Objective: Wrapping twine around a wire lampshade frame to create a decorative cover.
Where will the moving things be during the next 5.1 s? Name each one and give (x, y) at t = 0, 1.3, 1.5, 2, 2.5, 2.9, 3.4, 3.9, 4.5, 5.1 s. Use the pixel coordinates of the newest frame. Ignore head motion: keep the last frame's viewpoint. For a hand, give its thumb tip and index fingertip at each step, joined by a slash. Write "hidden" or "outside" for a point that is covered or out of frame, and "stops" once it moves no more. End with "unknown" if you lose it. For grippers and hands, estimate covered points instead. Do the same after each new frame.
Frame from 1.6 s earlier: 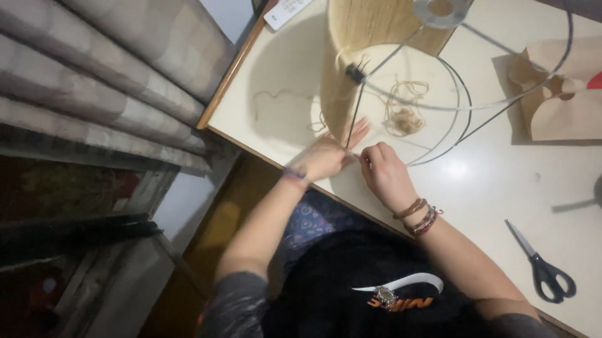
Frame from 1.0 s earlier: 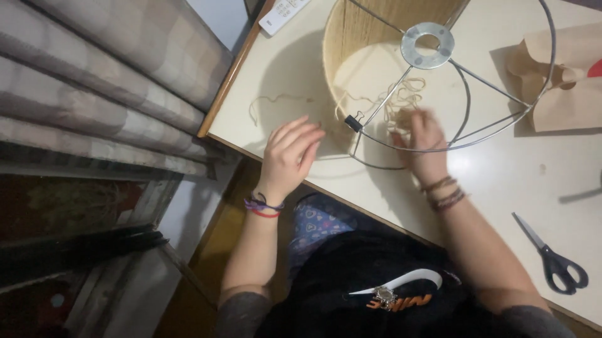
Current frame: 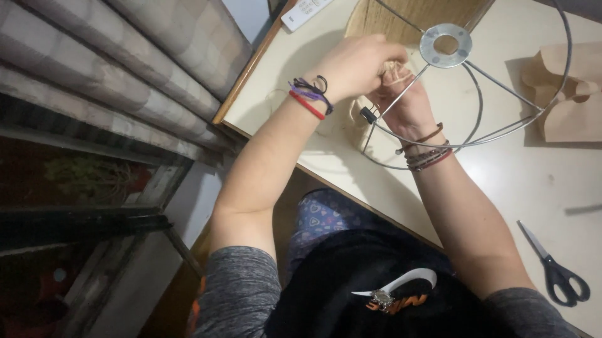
small bundle of beige twine: (392, 71) (368, 182) (376, 174) (365, 172) (356, 178) (354, 182) (306, 156) (353, 175) (285, 162) (308, 139)
left hand: (378, 72)/(404, 63) (363, 182)/(369, 176) (379, 169)/(378, 159) (370, 184)/(370, 158) (352, 184)/(358, 161) (337, 176)/(336, 175) (287, 153)/(289, 153) (330, 166)/(333, 166) (274, 153)/(271, 155) (332, 118)/(334, 114)
right hand: (376, 79)/(377, 68) (402, 154)/(401, 148) (403, 157)/(403, 149) (421, 167)/(419, 160) (364, 203)/(373, 163) (378, 187)/(367, 185) (422, 175)/(422, 161) (375, 184)/(368, 186) (405, 190)/(402, 190) (420, 113)/(424, 111)

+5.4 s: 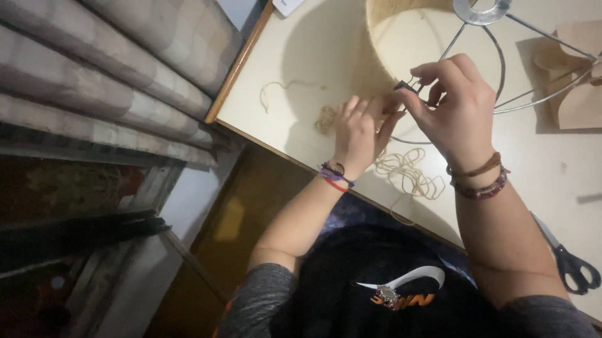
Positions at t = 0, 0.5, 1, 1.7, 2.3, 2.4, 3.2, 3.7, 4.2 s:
wire lampshade frame partly wrapped in twine: (461, 47) (461, 47) (461, 47) (465, 56) (467, 59) (470, 59) (485, 36) (477, 36) (479, 39)
black binder clip: (406, 88) (475, 151) (477, 165) stops
left hand: (394, 115)/(387, 100) (375, 133)/(386, 138) (367, 145)/(376, 149) (400, 148)/(408, 150) (409, 147)/(409, 149) (407, 144)/(408, 146) (485, 62)/(469, 56) (456, 76)/(472, 66) (462, 79)/(444, 83)
right hand: (395, 87)/(417, 78) (467, 158)/(481, 142) (405, 145)/(408, 129) (410, 138)/(412, 140) (430, 154)/(424, 140) (429, 154)/(420, 140) (423, 157)/(415, 131) (471, 54)/(445, 21) (452, 95)/(448, 52)

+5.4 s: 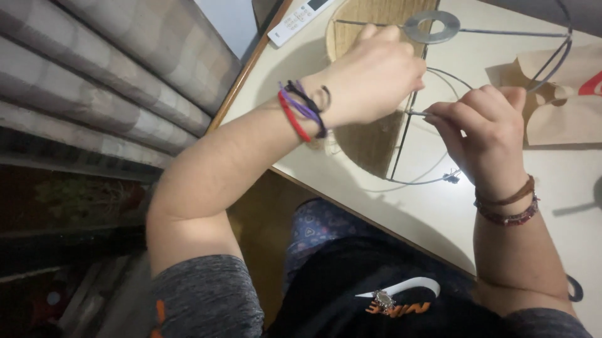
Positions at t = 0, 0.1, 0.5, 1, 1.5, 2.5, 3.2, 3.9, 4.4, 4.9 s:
wire lampshade frame partly wrapped in twine: (433, 77) (433, 76) (437, 74) (434, 69) (435, 71) (428, 70) (461, 67) (459, 68) stops
left hand: (428, 87)/(407, 85) (429, 80)/(402, 98) (396, 101)/(393, 109) (371, 174)/(382, 175) (383, 173)/(396, 166) (394, 166)/(395, 178) (294, 130)/(294, 133) (334, 42)/(340, 51) (270, 60)/(291, 59) (296, 99)/(295, 77)
right hand: (424, 111)/(434, 115) (426, 109)/(434, 114) (427, 104)/(437, 110) (427, 87)/(437, 98) (452, 67)/(459, 83) (396, 171)/(406, 166) (408, 162)/(422, 167) (400, 168)/(416, 177) stops

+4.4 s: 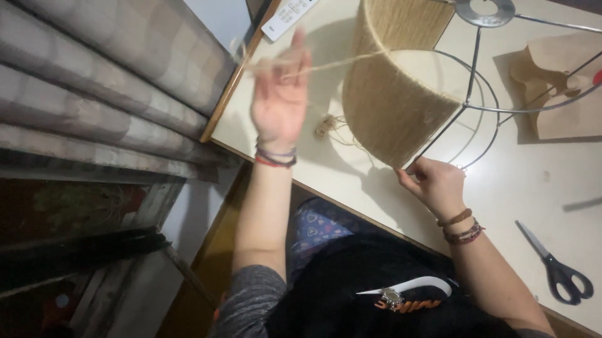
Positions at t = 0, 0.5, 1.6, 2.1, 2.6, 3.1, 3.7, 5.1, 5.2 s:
wire lampshade frame partly wrapped in twine: (461, 68) (458, 66) (462, 61) (455, 63) (453, 69) (448, 74) (443, 72) (434, 73) (438, 71)
small bundle of beige twine: (325, 126) hidden hidden hidden hidden (386, 105) (375, 72) stops
left hand: (260, 67)/(282, 65) (290, 103)/(288, 80) (402, 161)/(390, 174) (343, 166)/(337, 162) (410, 108)/(387, 103) (414, 126)/(386, 121) (414, 125)/(409, 121) (351, 142)/(355, 120) (352, 161)/(349, 132)
right hand: (399, 169)/(414, 179) (401, 169)/(414, 175) (400, 165)/(414, 171) (392, 173)/(395, 154) (429, 126)/(413, 109) (415, 81)/(395, 54) (435, 146)/(457, 117) (414, 122)/(424, 130) (422, 117)/(431, 122)

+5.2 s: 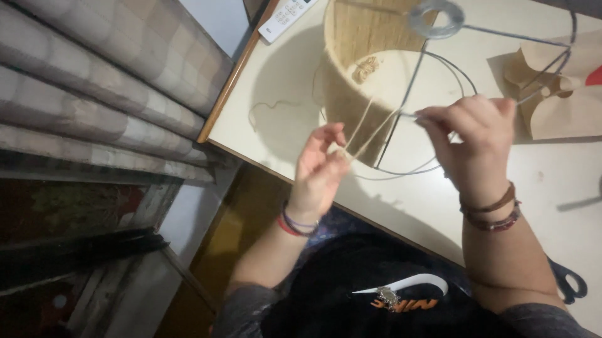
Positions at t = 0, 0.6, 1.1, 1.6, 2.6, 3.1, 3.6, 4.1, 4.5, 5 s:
wire lampshade frame partly wrapped in twine: (431, 68) (438, 61) (440, 52) (453, 49) (431, 49) (450, 49) (454, 50) (453, 50) (461, 51) (469, 65)
left hand: (346, 157)/(342, 128) (377, 162)/(379, 159) (386, 156)/(388, 158) (294, 135)/(295, 129) (271, 105)/(274, 122) (315, 114)/(287, 98) (399, 160)/(394, 168) (385, 172)/(377, 165) (435, 83)/(433, 81) (438, 96)/(431, 97)
right hand: (415, 114)/(424, 119) (464, 62)/(471, 80) (393, 162)/(402, 150) (400, 150)/(415, 156) (394, 157)/(407, 160) (394, 157)/(409, 162) (398, 156)/(409, 153) (401, 166)/(403, 146) (429, 143)/(412, 128) (423, 54)/(422, 31)

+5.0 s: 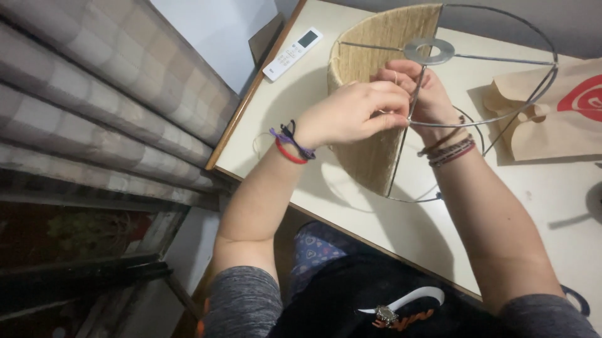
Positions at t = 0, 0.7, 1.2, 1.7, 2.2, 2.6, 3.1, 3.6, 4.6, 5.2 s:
wire lampshade frame partly wrapped in twine: (428, 94) (421, 94) (421, 95) (416, 101) (416, 99) (420, 96) (420, 94) (422, 92) (433, 92) (424, 101)
left hand: (405, 120)/(402, 121) (390, 123)/(394, 124) (378, 114)/(406, 99) (378, 108)/(385, 102) (374, 138)/(371, 142) (366, 171)/(367, 157) (380, 184)/(387, 179) (386, 183)/(383, 203) (355, 172)/(352, 177) (403, 148)/(404, 136)
right hand: (395, 86)/(393, 68) (422, 165)/(419, 155) (416, 124)/(423, 128) (413, 132)/(419, 134) (409, 131)/(414, 138) (419, 123)/(426, 129) (445, 97)/(453, 108) (401, 183)/(398, 181) (397, 199)/(389, 178) (396, 105)/(392, 87)

